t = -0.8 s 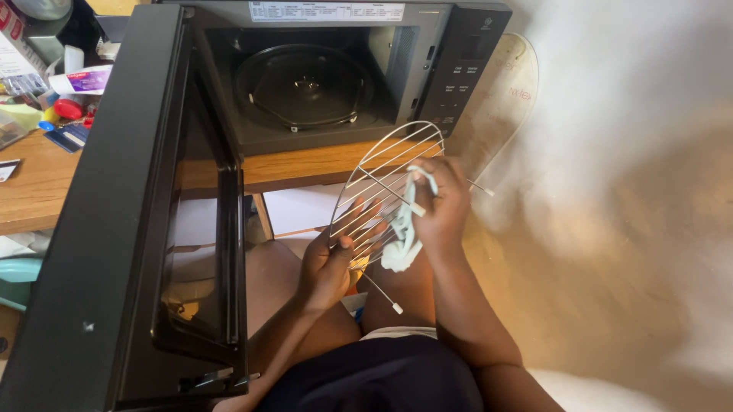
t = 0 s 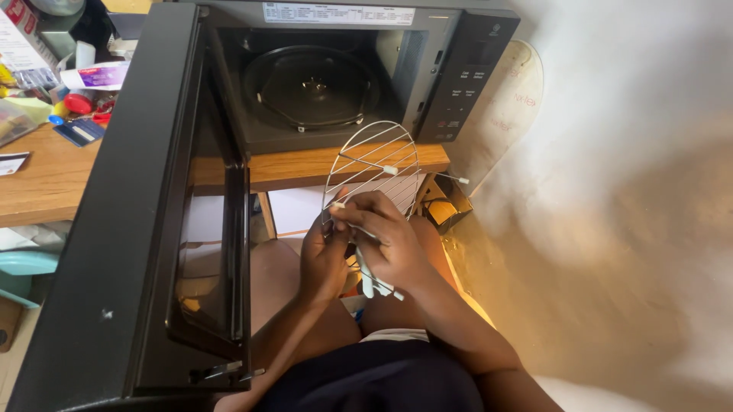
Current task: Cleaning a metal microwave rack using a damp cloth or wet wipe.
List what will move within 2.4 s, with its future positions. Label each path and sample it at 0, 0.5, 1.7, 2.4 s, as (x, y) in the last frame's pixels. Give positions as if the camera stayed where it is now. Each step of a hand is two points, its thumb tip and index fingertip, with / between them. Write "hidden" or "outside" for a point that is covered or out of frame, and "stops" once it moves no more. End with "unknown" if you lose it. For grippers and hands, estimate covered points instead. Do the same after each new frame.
round metal wire rack: (370, 189) (350, 172) (342, 126) (364, 143)
pale blue-white wipe: (372, 272) (396, 241) (370, 219) (400, 226)
left hand: (341, 221)/(344, 193) (310, 211)/(312, 182) (307, 194)/(307, 171) (304, 192)/(310, 190)
right hand: (361, 233)/(336, 212) (414, 207)/(406, 200) (391, 153)/(378, 151) (418, 174)/(408, 170)

